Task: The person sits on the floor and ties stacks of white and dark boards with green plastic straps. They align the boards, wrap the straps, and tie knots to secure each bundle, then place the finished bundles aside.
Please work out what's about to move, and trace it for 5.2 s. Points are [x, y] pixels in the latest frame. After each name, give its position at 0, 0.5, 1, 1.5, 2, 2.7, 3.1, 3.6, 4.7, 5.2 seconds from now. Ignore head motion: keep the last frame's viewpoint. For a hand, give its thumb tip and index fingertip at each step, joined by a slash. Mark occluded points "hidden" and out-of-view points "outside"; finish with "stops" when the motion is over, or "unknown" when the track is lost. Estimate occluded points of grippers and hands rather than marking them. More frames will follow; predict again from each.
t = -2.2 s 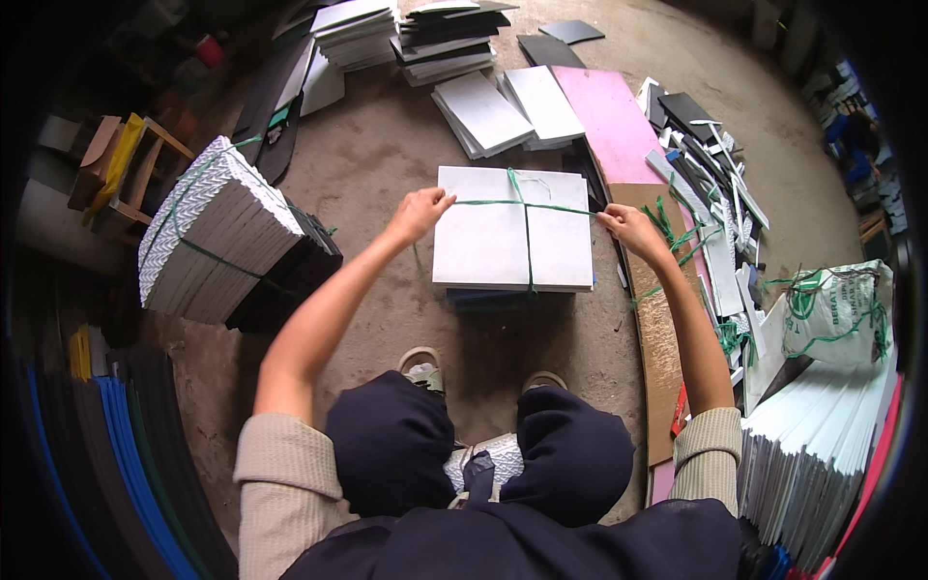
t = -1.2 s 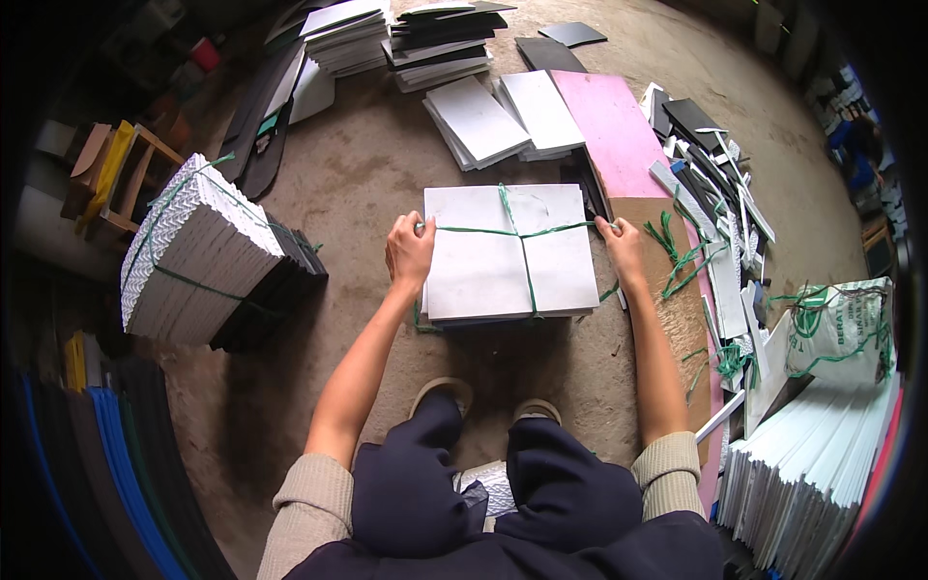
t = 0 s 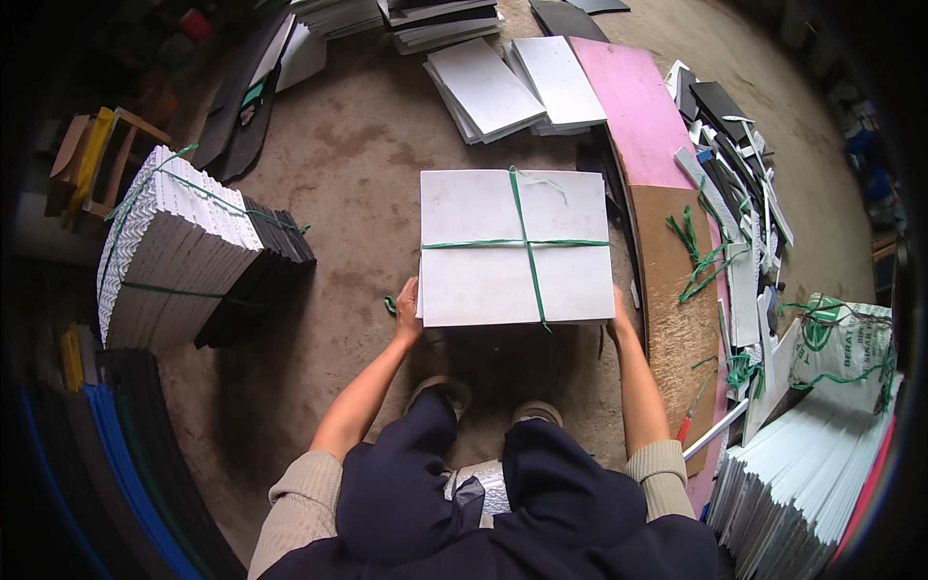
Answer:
bundle of white, blue and black boards tied with green straps: [515, 249] [509, 252] [508, 220] [519, 220] [523, 220] [518, 244] stops
left hand: [424, 284]/[425, 281] [424, 288]/[431, 288] [390, 224]/[397, 241] [436, 274]/[416, 256] [454, 166]/[428, 177] [509, 220]/[494, 226] [529, 239]/[514, 243] [532, 223]/[522, 217] [508, 221]/[501, 219] [509, 235]/[502, 229]
right hand: [600, 276]/[590, 273] [592, 283]/[580, 277] [622, 236]/[621, 254] [592, 310]/[593, 300] [626, 245]/[625, 243] [620, 246]/[611, 262] [574, 246]/[576, 257] [571, 241]/[574, 248] stops

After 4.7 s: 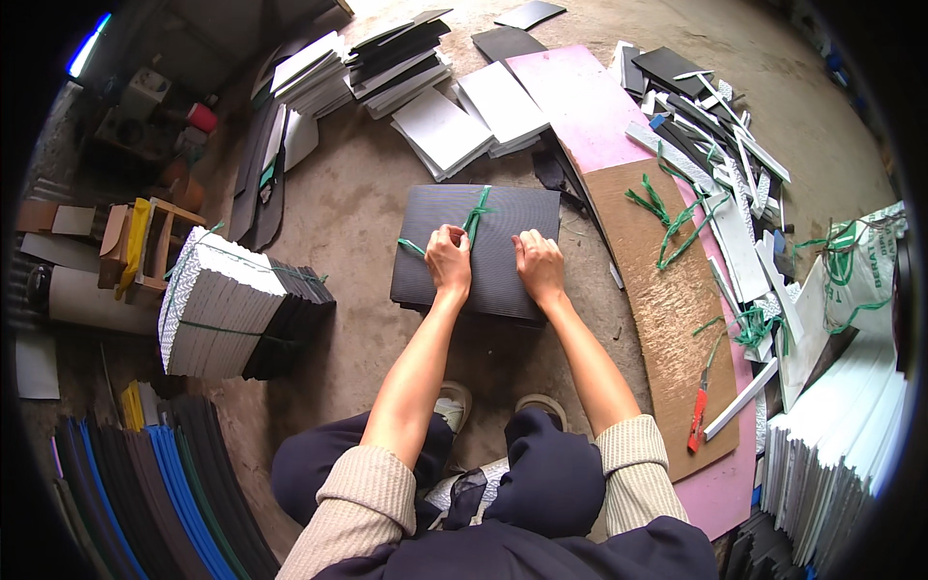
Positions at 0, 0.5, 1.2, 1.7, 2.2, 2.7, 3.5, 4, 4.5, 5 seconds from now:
left hand: [464, 234]/[458, 234] [469, 245]/[462, 242] [482, 256]/[480, 249] [507, 247]/[504, 241] [541, 242]/[539, 237] [550, 242]/[549, 237] [548, 241]/[538, 242] [551, 248]/[546, 240] [551, 235]/[547, 237] [549, 235]/[532, 228]
right hand: [514, 240]/[523, 246] [514, 238]/[522, 244] [530, 230]/[531, 241] [573, 253]/[574, 243] [563, 245]/[564, 243] [562, 249]/[559, 248] [557, 251]/[558, 249] [564, 248]/[566, 246] [556, 236]/[563, 248] [575, 253]/[572, 268]

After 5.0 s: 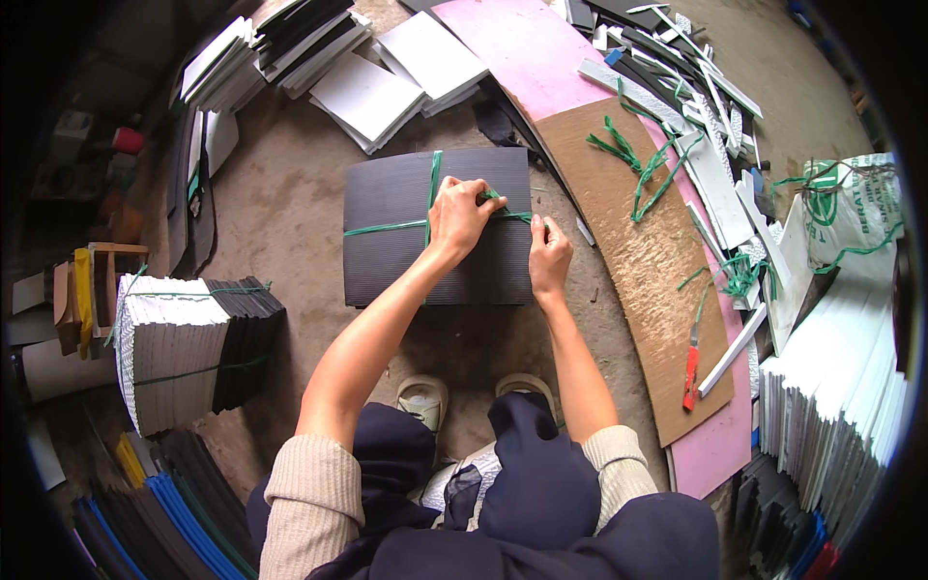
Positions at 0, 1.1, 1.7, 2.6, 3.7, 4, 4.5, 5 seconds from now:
left hand: [504, 202]/[482, 195] [514, 216]/[499, 213] [499, 206]/[499, 232] [547, 269]/[538, 270] [509, 231]/[505, 222] [516, 221]/[512, 230] [524, 241]/[526, 230] [524, 235]/[519, 231]
right hand: [537, 218]/[536, 235] [554, 225]/[544, 251] [553, 226]/[548, 246] [536, 212]/[542, 230] [536, 214]/[536, 228] [537, 217]/[531, 227] [531, 230]/[531, 235] [534, 238]/[526, 219]

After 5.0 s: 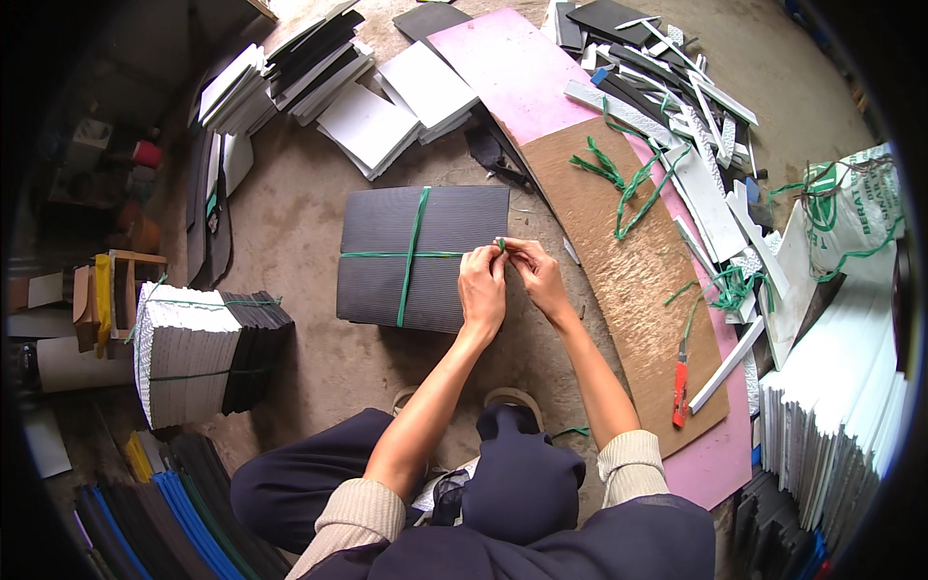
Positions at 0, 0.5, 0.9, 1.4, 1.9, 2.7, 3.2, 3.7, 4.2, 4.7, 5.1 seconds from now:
bundle of white, blue and black boards tied with green straps: [422, 258] [422, 258] [422, 258] [422, 258] [422, 258] [422, 258] [422, 258] [422, 258] [423, 258] [419, 261] [326, 319]
left hand: [504, 256]/[500, 252] [495, 256]/[488, 250] [496, 258]/[486, 252] [500, 261]/[498, 253] [503, 255]/[501, 246] [495, 256]/[495, 271] [493, 265]/[486, 281] [389, 262]/[386, 247] [404, 248]/[399, 242] [422, 265]/[404, 261] [326, 325]/[314, 328]
right hand: [515, 258]/[507, 241] [508, 262]/[509, 254] [510, 258]/[510, 255] [515, 254]/[514, 248] [510, 249]/[512, 263] [532, 245]/[532, 262] [530, 247]/[533, 266] [502, 231]/[505, 224] [440, 256]/[442, 240] [431, 256]/[441, 248] [315, 314]/[334, 304]

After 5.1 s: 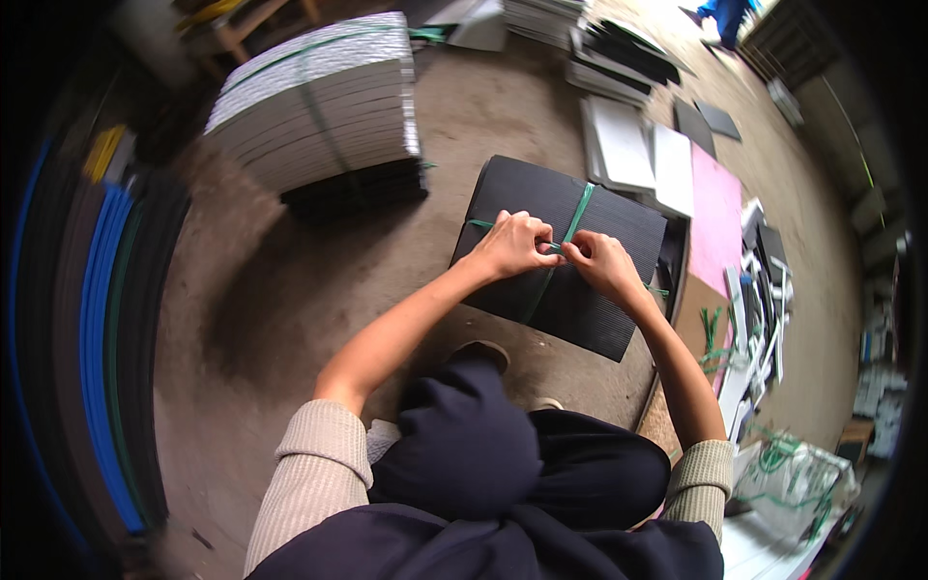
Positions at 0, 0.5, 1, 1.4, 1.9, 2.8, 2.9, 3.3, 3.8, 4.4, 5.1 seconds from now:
bundle of white, blue and black boards tied with green straps: [558, 255] [341, 273] [343, 272] [345, 268] [357, 257] [357, 257] [357, 257] [357, 257] [357, 257] [357, 257] hidden
stack of wide white boards: [616, 144] [616, 144] [616, 144] [616, 144] [616, 144] [614, 146] [612, 146] [611, 142] [598, 133] [608, 134] [609, 134]
left hand: [558, 261]/[536, 248] [348, 272]/[328, 275] [345, 265]/[336, 235] [370, 254]/[362, 223] [496, 229]/[499, 216] [605, 168]/[578, 158] [606, 165]/[578, 159] [606, 155]/[579, 154] [576, 134]/[546, 131] [585, 138]/[562, 133] [583, 140]/[565, 139]
right hand: [566, 247]/[575, 253] [343, 261]/[357, 258] [360, 273]/[347, 231] [399, 249]/[388, 217] [614, 267]/[616, 264] [624, 176]/[636, 161] [623, 176]/[635, 161] [641, 172]/[653, 164] [658, 207]/[685, 205] [661, 191]/[687, 203] [659, 188]/[673, 198]

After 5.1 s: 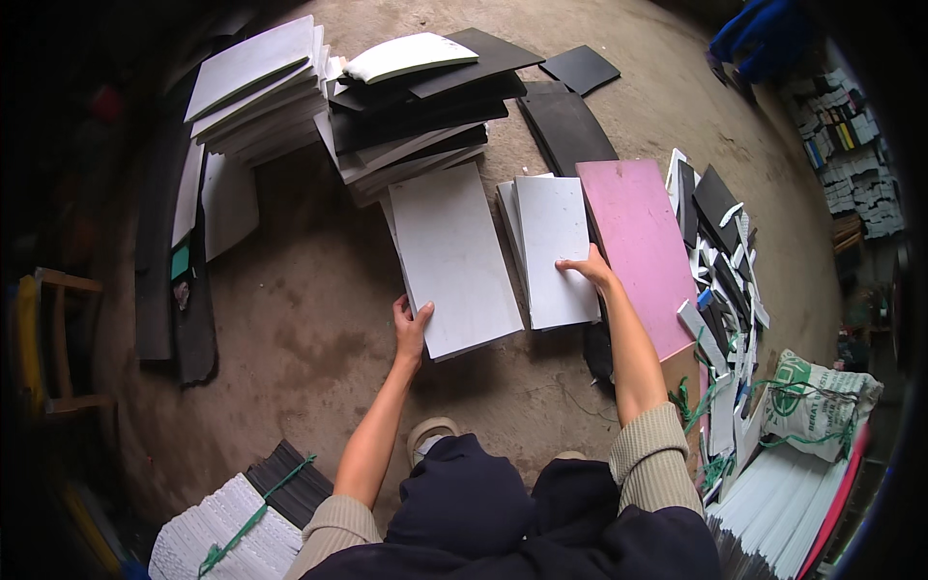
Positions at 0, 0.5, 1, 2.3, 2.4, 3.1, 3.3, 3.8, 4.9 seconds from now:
stack of wide white boards: [452, 261] [472, 279] [479, 283] [479, 302] [480, 303] [500, 291] [497, 289] [507, 292] [572, 294]
stack of narrower white boards: [551, 251] [561, 243] [583, 239] [474, 281] [475, 281] [535, 271] [533, 270] [543, 274] [567, 287]
left hand: [425, 305]/[403, 297] [448, 312]/[419, 304] [433, 293]/[412, 283] [466, 297]/[439, 266] [464, 296]/[435, 262] [491, 312]/[478, 278] [491, 314]/[479, 278] [501, 320]/[488, 272] [557, 301]/[538, 284]
right hand: [550, 266]/[571, 248] [560, 260]/[595, 231] [590, 261]/[631, 233] [506, 292]/[519, 281] [504, 292]/[518, 279] [499, 312]/[553, 250] [499, 308]/[552, 249] [511, 312]/[562, 251] [598, 296]/[609, 263]

